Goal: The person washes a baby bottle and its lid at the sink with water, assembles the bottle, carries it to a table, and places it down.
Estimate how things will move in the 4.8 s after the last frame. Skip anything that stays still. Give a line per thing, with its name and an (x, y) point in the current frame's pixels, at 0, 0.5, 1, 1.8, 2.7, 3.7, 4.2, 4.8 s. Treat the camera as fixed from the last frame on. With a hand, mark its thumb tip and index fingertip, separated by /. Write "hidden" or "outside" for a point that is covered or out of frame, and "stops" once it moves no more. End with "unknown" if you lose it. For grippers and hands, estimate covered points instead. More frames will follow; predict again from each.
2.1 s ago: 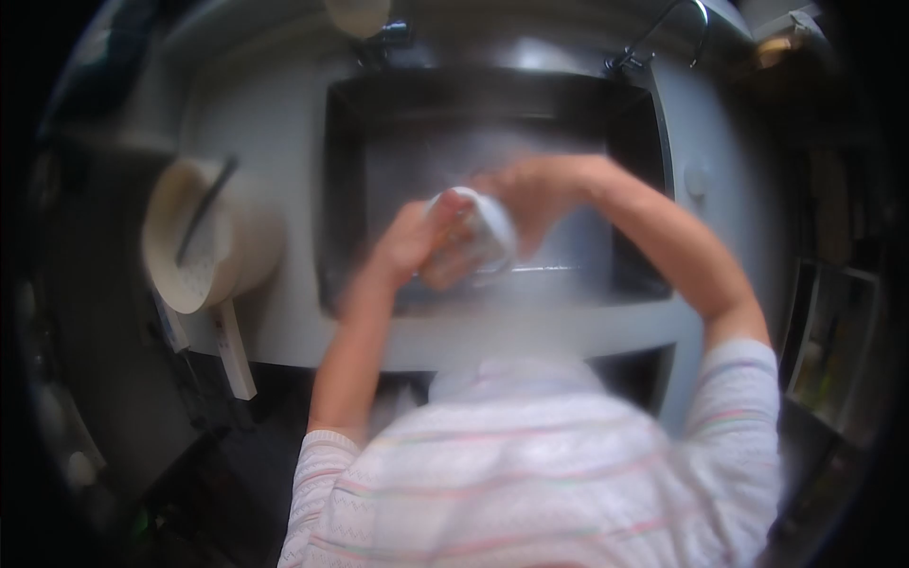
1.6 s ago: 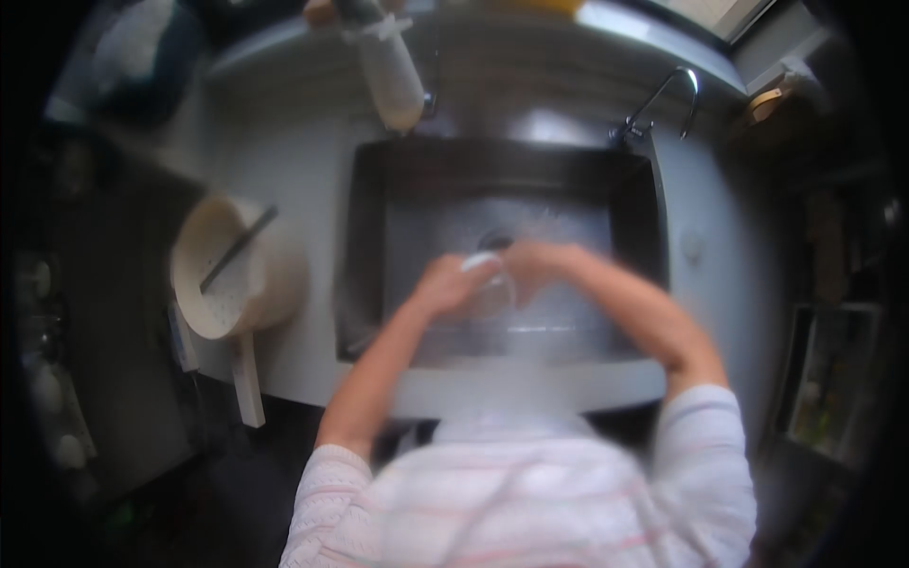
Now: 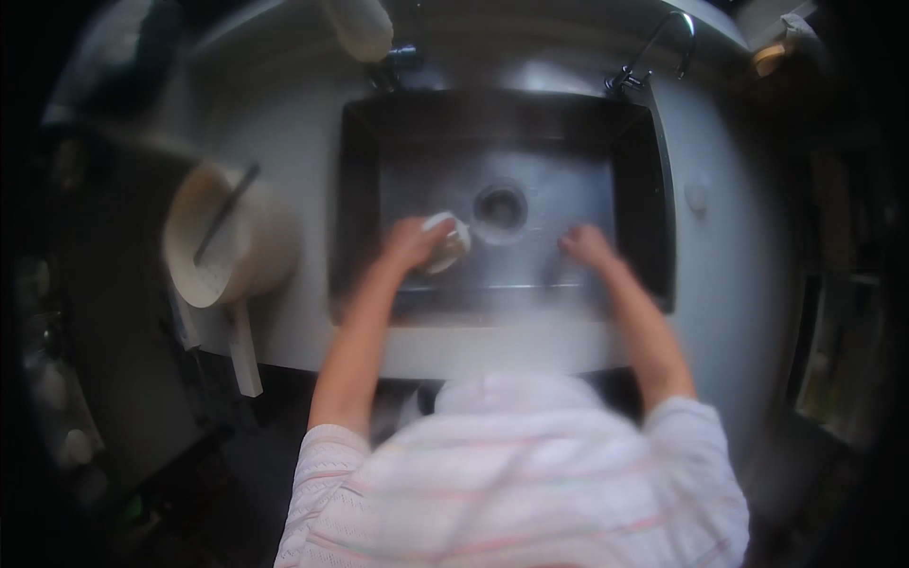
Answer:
baby bottle with white handles: (445, 244) (469, 233) (444, 236) (484, 235) (501, 208) (446, 224) (447, 225) (449, 208)
bottle nipple with white screw ring: (567, 247) (534, 207) (552, 245) (545, 244) (598, 210) (577, 251) (573, 245) (578, 238)
left hand: (455, 225)/(437, 222) (427, 192)/(476, 212) (457, 224)/(440, 214) (483, 205)/(481, 217) (498, 244)/(505, 145) (452, 249)/(459, 191) (448, 249)/(453, 194) (453, 233)/(451, 173)
right hand: (561, 237)/(567, 237) (545, 208)/(527, 192) (549, 247)/(555, 225) (539, 258)/(528, 232) (617, 219)/(588, 191) (569, 249)/(580, 229) (568, 256)/(577, 234) (575, 244)/(590, 217)

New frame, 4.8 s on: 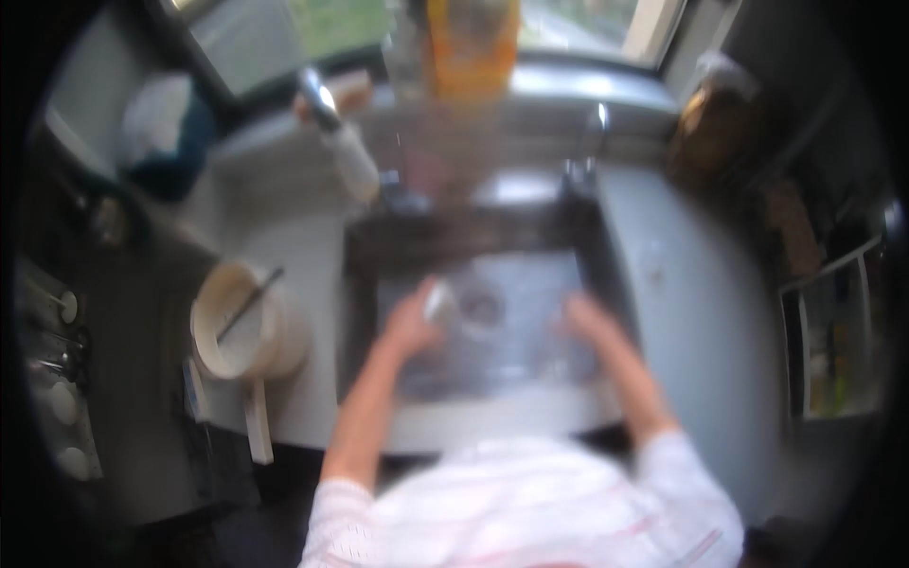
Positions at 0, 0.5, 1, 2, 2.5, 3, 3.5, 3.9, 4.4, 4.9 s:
baby bottle with white handles: (436, 307) (443, 327) (464, 346) (485, 327) (494, 330) (501, 323) (490, 339) (457, 338) (446, 365) (391, 415)
bottle nipple with white screw ring: (549, 322) (551, 315) (499, 288) (507, 286) (509, 283) (513, 293) (509, 308) (476, 292) (452, 318) (392, 368)
translucent bottle cap: (655, 266) (655, 266) (655, 266) (655, 266) (655, 266) (655, 266) (652, 274) (624, 270) (546, 289) (511, 331)
left hand: (440, 327)/(436, 278) (448, 346)/(445, 299) (455, 367)/(483, 308) (495, 351)/(477, 285) (495, 354)/(483, 284) (505, 351)/(489, 285) (497, 367)/(487, 308) (468, 373)/(465, 310) (451, 388)/(444, 333) (395, 441)/(387, 384)
right hand: (545, 326)/(557, 302) (537, 322)/(541, 308) (515, 298)/(495, 266) (500, 290)/(500, 271) (513, 293)/(498, 276) (527, 297)/(532, 275) (640, 269)/(670, 250) (616, 297)/(593, 267) (568, 270)/(533, 280) (501, 326)/(511, 302)

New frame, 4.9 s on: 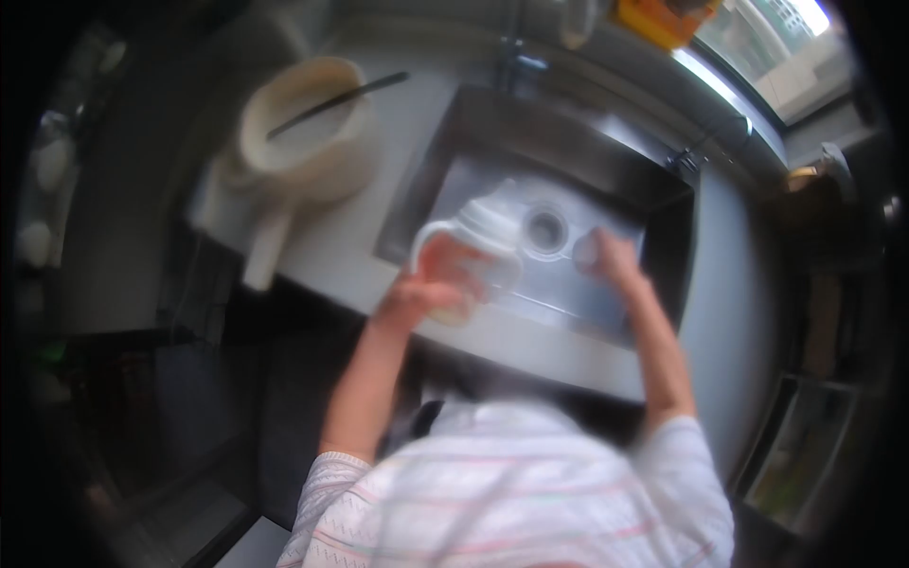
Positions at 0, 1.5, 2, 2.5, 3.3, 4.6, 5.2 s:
baby bottle with white handles: (462, 271) (200, 450) (163, 446) (125, 421) (78, 385) (103, 465) (115, 486)
bottle nipple with white screw ring: (491, 217) (188, 428) (151, 429) hidden hidden hidden hidden
translucent bottle cap: (588, 253) (177, 417) (147, 420) (116, 406) (73, 373) (105, 466) (116, 485)
left hand: (453, 303)/(474, 234) (197, 459)/(198, 430) (158, 451)/(160, 431) (121, 427)/(125, 417) (91, 399)/(94, 397) (106, 466)/(108, 465) (115, 486)/(117, 486)
right hand: (584, 242)/(596, 228) (173, 433)/(172, 410) (140, 428)/(144, 419) (108, 407)/(117, 410) (73, 380)/(73, 376) (97, 459)/(99, 466) (101, 420)/(102, 417)

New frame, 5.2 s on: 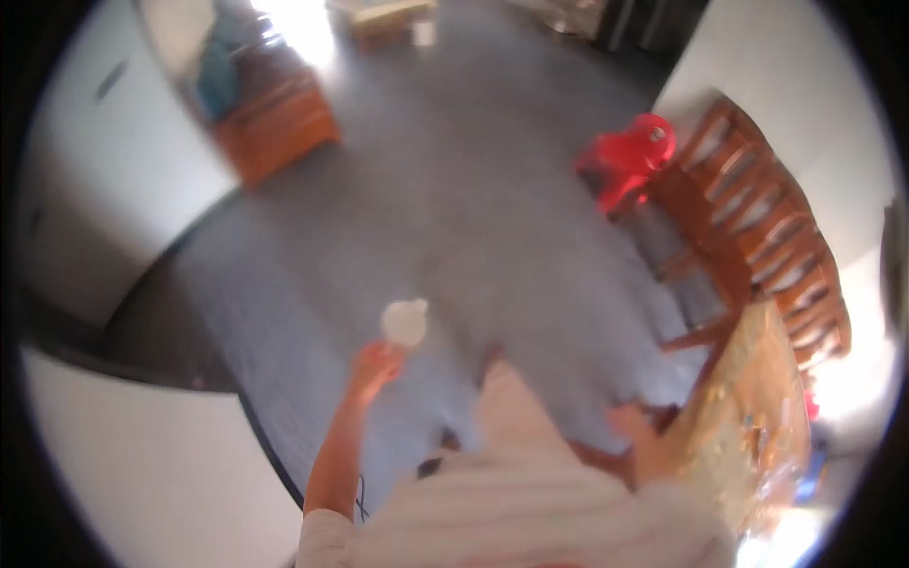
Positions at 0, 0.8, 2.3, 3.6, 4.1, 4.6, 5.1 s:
baby bottle with white handles: (402, 337) (354, 121) (425, 15) outside outside outside outside
translucent bottle cap: (403, 321) (355, 114) (425, 12) outside outside outside outside
left hand: (397, 348)/(395, 358) (358, 124)/(356, 131) (425, 15)/(424, 18) outside outside outside outside
right hand: (608, 410)/(610, 406) (487, 130)/(487, 133) (507, 38)/(508, 41) outside outside outside outside

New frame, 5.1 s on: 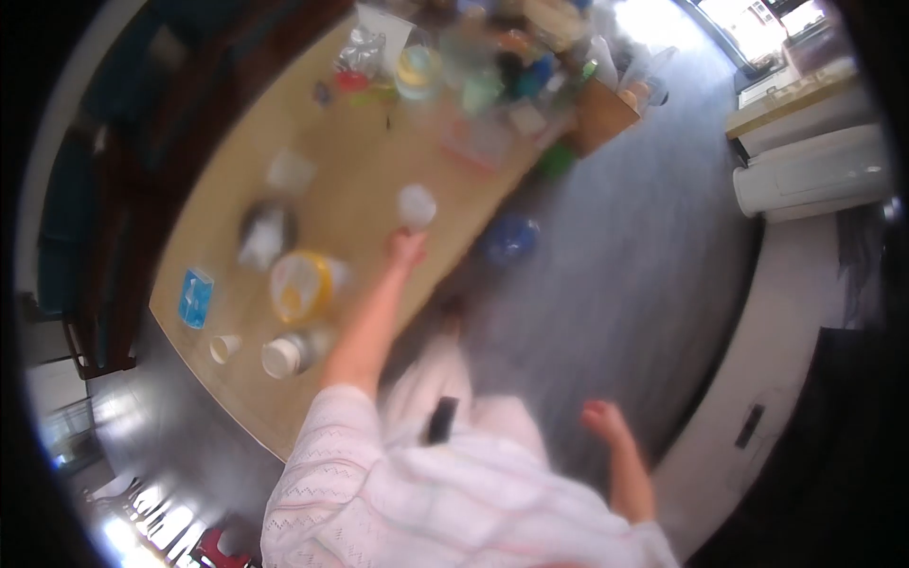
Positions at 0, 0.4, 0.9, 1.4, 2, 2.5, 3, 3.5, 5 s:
baby bottle with white handles: (416, 216) (428, 164) (428, 145) (430, 145) (430, 145) (430, 145) (430, 145) (430, 145) hidden
translucent bottle cap: (416, 203) (428, 155) (426, 137) (429, 135) (429, 135) (429, 135) (429, 135) (429, 135) hidden
white paper tissue: (263, 240) (263, 240) (263, 240) (263, 240) (263, 240) (263, 240) (263, 240) (253, 242) (229, 271)
left hand: (423, 236)/(418, 242) (431, 176)/(426, 181) (433, 160)/(427, 162) (434, 217)/(418, 206) (396, 360)/(389, 353) (368, 377)/(365, 368) (358, 394)/(354, 387) (243, 268)/(239, 259) (242, 285)/(239, 271)
right hand: (586, 414)/(586, 407) (592, 371)/(591, 367) (609, 352)/(607, 350) (609, 336)/(604, 335) (583, 301)/(579, 298) (469, 350)/(469, 340) (540, 371)/(537, 366) (535, 372)/(536, 365) (206, 281)/(202, 277)

